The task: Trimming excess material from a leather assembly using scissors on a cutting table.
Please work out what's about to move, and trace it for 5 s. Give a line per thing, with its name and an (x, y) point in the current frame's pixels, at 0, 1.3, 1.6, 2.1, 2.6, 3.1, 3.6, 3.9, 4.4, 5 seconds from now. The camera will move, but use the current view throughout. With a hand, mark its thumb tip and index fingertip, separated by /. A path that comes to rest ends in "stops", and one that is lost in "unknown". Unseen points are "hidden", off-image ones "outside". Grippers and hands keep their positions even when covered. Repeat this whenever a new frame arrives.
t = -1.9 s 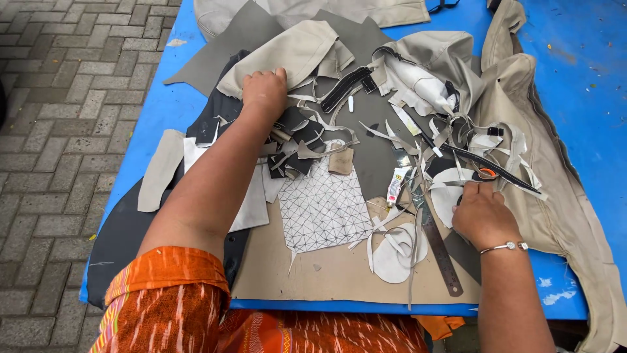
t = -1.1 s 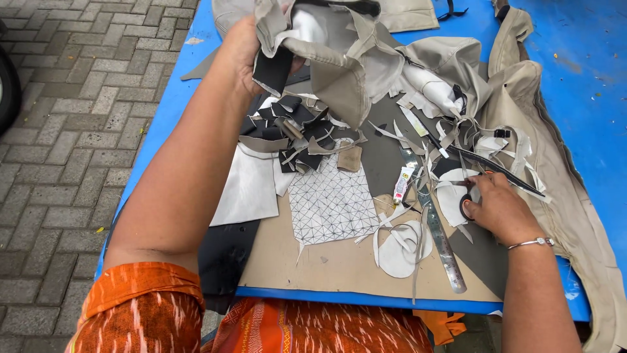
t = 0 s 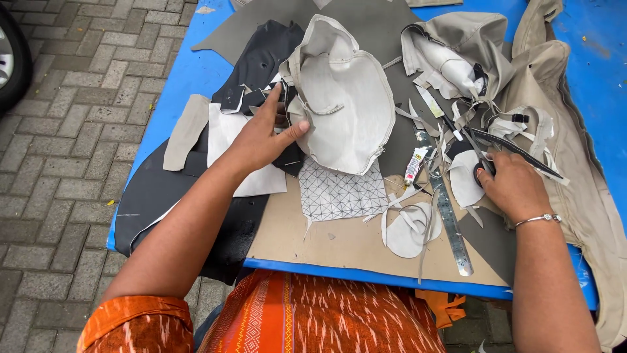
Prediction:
beige leather assembly with white backing and black strip: (338, 98) (306, 67) (305, 69) (307, 71) (306, 70) (314, 72) (323, 75) (324, 78) (325, 79) (330, 83)
scissors with black and orange handles: (479, 157) (356, 136) (357, 138) (358, 135) (357, 138) (355, 132) (357, 131) (354, 134) (359, 133) (360, 134)
left hand: (307, 123)/(279, 84) (317, 107)/(311, 56) (321, 103)/(311, 58) (325, 114)/(322, 79) (318, 98)/(313, 73) (337, 119)/(328, 77) (343, 121)/(334, 79) (331, 103)/(327, 85) (331, 107)/(332, 85) (335, 116)/(336, 95)
right hand: (480, 171)/(490, 153) (364, 147)/(354, 139) (368, 152)/(355, 145) (367, 148)/(354, 140) (366, 152)/(356, 145) (361, 147)/(350, 142) (361, 145)/(351, 141) (356, 151)/(350, 143) (364, 148)/(353, 142) (363, 146)/(352, 142)

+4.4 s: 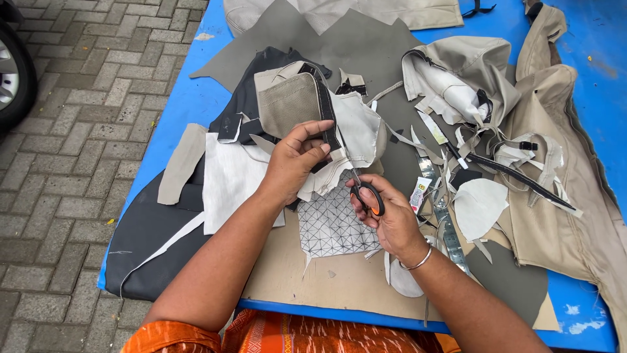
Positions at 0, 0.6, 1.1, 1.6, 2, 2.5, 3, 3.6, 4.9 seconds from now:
beige leather assembly with white backing and black strip: (321, 118) (327, 122) (331, 124) (333, 125) (338, 127) (346, 127) (349, 131) (359, 130) (362, 139)
scissors with black and orange handles: (357, 179) (358, 180) (360, 178) (360, 177) (355, 180) (360, 180) (364, 181) (359, 183) (345, 192)
left hand: (328, 146)/(329, 123) (333, 155)/(333, 133) (335, 158)/(336, 137) (339, 161)/(337, 142) (333, 152)/(329, 131) (343, 163)/(335, 115) (347, 167)/(340, 120) (341, 163)/(337, 122) (323, 159)/(321, 132)
right hand: (364, 190)/(352, 181) (362, 188)/(350, 181) (365, 188)/(356, 185) (366, 186)/(362, 181) (355, 192)/(352, 192) (359, 189)/(352, 192) (363, 186)/(352, 189) (356, 190)/(353, 178) (344, 198)/(337, 192)

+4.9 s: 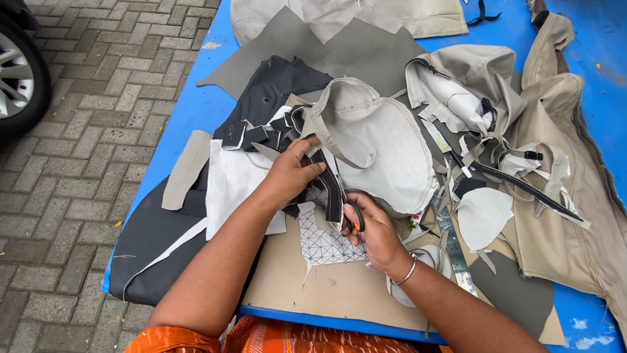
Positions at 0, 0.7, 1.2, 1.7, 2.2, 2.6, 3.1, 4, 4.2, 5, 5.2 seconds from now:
beige leather assembly with white backing and black strip: (364, 147) (366, 156) (375, 160) (376, 158) (371, 158) (374, 148) (376, 147) (363, 152) (364, 153) (367, 153) (370, 158)
left hand: (325, 167)/(323, 139) (330, 178)/(327, 141) (331, 184)/(331, 151) (319, 155)/(320, 155) (286, 125)/(291, 128) (271, 138)/(277, 118) (330, 166)/(327, 145) (316, 160)/(308, 129) (317, 162)/(309, 129) (318, 168)/(310, 137) (322, 173)/(315, 142)

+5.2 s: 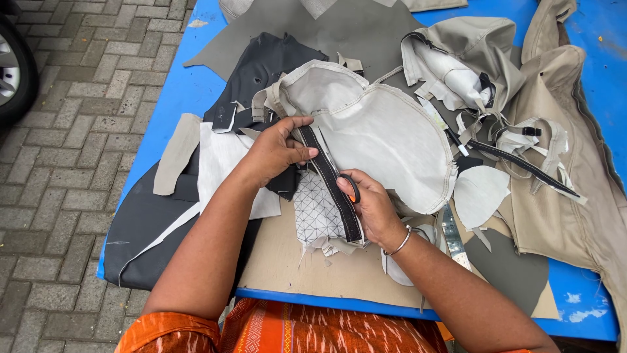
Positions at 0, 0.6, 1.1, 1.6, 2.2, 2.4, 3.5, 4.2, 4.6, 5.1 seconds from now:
beige leather assembly with white backing and black strip: (364, 137) (365, 139) (367, 147) (367, 145) (364, 139) (323, 97) (336, 89) (286, 104) (273, 103) (271, 101)
scissors with black and orange handles: (340, 175) (341, 175) (340, 174) (342, 175) (342, 176) (351, 167) (421, 142) (368, 168) stops
left hand: (316, 153)/(308, 121) (314, 147)/(310, 119) (314, 157)/(307, 124) (320, 159)/(311, 112) (311, 147)/(296, 97) (286, 118)/(250, 73) (361, 87)/(383, 91) (329, 131)/(332, 132) (303, 122)/(323, 115) (316, 114)/(323, 112)
right hand: (338, 179)/(334, 176) (337, 180)/(334, 176) (337, 179)/(333, 177) (340, 181)/(336, 176) (338, 185)/(336, 176) (344, 180)/(347, 159) (403, 146)/(399, 136) (361, 167)/(361, 169) (364, 169)/(358, 167) (367, 168)/(358, 164)

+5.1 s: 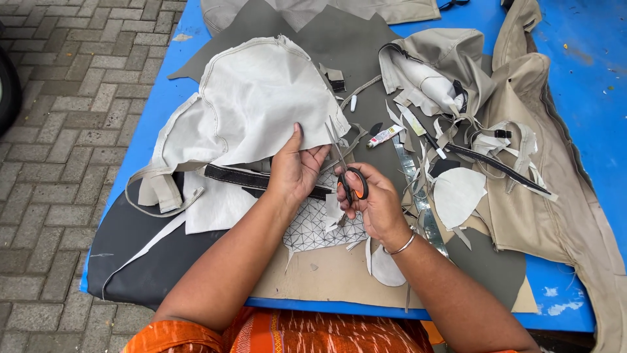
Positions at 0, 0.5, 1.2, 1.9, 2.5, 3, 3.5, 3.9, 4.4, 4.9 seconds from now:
beige leather assembly with white backing and black strip: (255, 110) (249, 115) (256, 119) (285, 113) (291, 120) (294, 127) (303, 123) (290, 100) (290, 95) (268, 81)
scissors with black and orange handles: (346, 168) (361, 156) (355, 187) (355, 187) (355, 187) (355, 187) (355, 187) (355, 187) (352, 173) (325, 162)
left hand: (298, 121)/(306, 119) (301, 126)/(298, 122) (323, 143)/(321, 142) (335, 169)/(327, 154) (328, 174)/(317, 156) (314, 162)/(310, 149) (322, 166)/(317, 152) (309, 115)/(314, 117) (321, 127)/(315, 115) (286, 100)/(283, 92)
right hand: (348, 172)/(340, 169) (365, 169)/(377, 159) (339, 121)/(346, 130) (369, 143)/(361, 143) (351, 167)/(347, 145) (370, 143)/(366, 138) (395, 125)/(378, 121) (356, 172)/(370, 166) (360, 195)/(367, 176) (337, 186)/(320, 163)

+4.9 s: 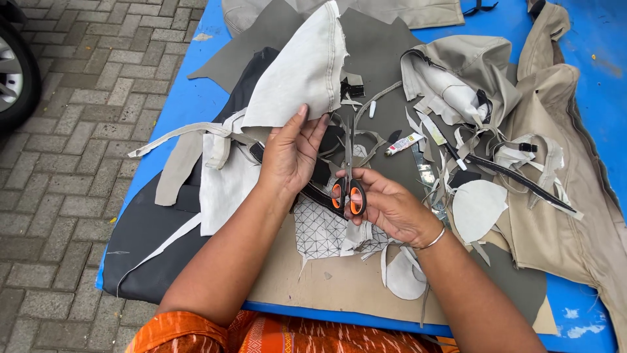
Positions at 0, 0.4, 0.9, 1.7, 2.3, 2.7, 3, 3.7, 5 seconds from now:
beige leather assembly with white backing and black strip: (289, 88) (294, 91) (315, 106) (320, 111) (319, 107) (315, 106) (317, 111) (317, 114) (314, 128)
scissors with black and orange handles: (349, 177) (342, 180) (358, 175) (364, 172) (367, 173) (372, 170) (370, 173) (383, 169) (393, 166)
left hand: (306, 108)/(303, 100) (310, 113)/(308, 109) (337, 134)/(333, 129) (349, 147)/(346, 139) (347, 151)/(343, 146) (355, 153)/(350, 145) (349, 140)/(339, 134) (362, 150)/(349, 139) (360, 166)/(351, 151)
right hand: (354, 197)/(337, 172) (346, 196)/(337, 176) (356, 185)/(346, 169) (361, 185)/(353, 171) (361, 184)/(357, 170) (365, 180)/(360, 167) (362, 182)/(357, 170) (372, 175)/(365, 167) (381, 169)/(374, 168)

